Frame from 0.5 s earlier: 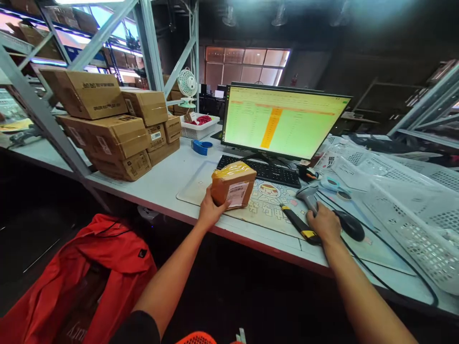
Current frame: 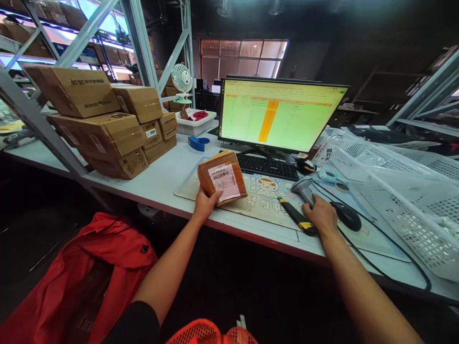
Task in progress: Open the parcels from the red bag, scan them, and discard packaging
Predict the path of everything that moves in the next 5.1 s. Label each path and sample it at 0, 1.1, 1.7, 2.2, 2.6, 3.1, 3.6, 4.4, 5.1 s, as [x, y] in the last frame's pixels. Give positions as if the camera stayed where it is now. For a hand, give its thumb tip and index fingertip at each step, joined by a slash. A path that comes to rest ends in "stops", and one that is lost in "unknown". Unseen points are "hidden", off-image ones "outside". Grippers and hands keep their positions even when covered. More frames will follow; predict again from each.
small brown parcel with yellow tape: [222, 179] [232, 184] [231, 182] [232, 183] [232, 182] [216, 190] [226, 190] [226, 193] [228, 195]
grey handheld barcode scanner: [306, 192] [278, 212] [309, 193] [313, 196] stops
black and yellow utility knife: [296, 216] [296, 216] [296, 216] [296, 216] [294, 216] [288, 207] [272, 201] [252, 200] [255, 199]
left hand: [220, 191]/[212, 183] [227, 195]/[216, 182] [227, 195]/[216, 182] [227, 195]/[216, 182] [225, 193]/[214, 176] [215, 190]/[209, 163] [212, 203]/[203, 174] [209, 210]/[203, 176] [210, 209]/[204, 177]
right hand: [307, 203]/[313, 196] [287, 223]/[280, 214] [299, 187]/[304, 185] [275, 176]/[274, 175] [274, 196]/[275, 192] [286, 198]/[283, 197] [270, 191]/[269, 192] [251, 185]/[253, 185] [253, 192]/[256, 190]

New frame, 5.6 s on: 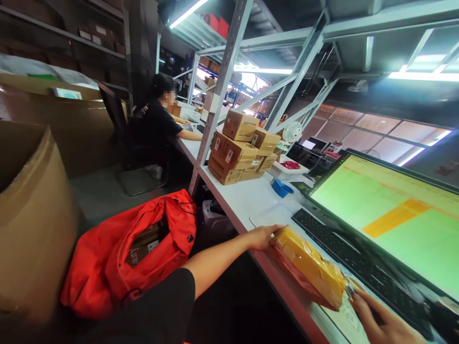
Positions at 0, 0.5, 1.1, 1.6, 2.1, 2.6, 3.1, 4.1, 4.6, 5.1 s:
small brown parcel with yellow tape: [307, 267] [309, 260] [306, 258] [304, 255] [303, 252] [300, 253] [294, 248] [289, 246] stops
black and yellow utility knife: [361, 308] [363, 316] [381, 332] [386, 336] [370, 341] outside stops
left hand: [278, 258]/[287, 227] [282, 261]/[287, 226] [284, 262]/[286, 226] [284, 260]/[284, 224] [287, 256]/[281, 224] [285, 252]/[279, 224] [282, 250]/[275, 225] [277, 249]/[271, 228] stops

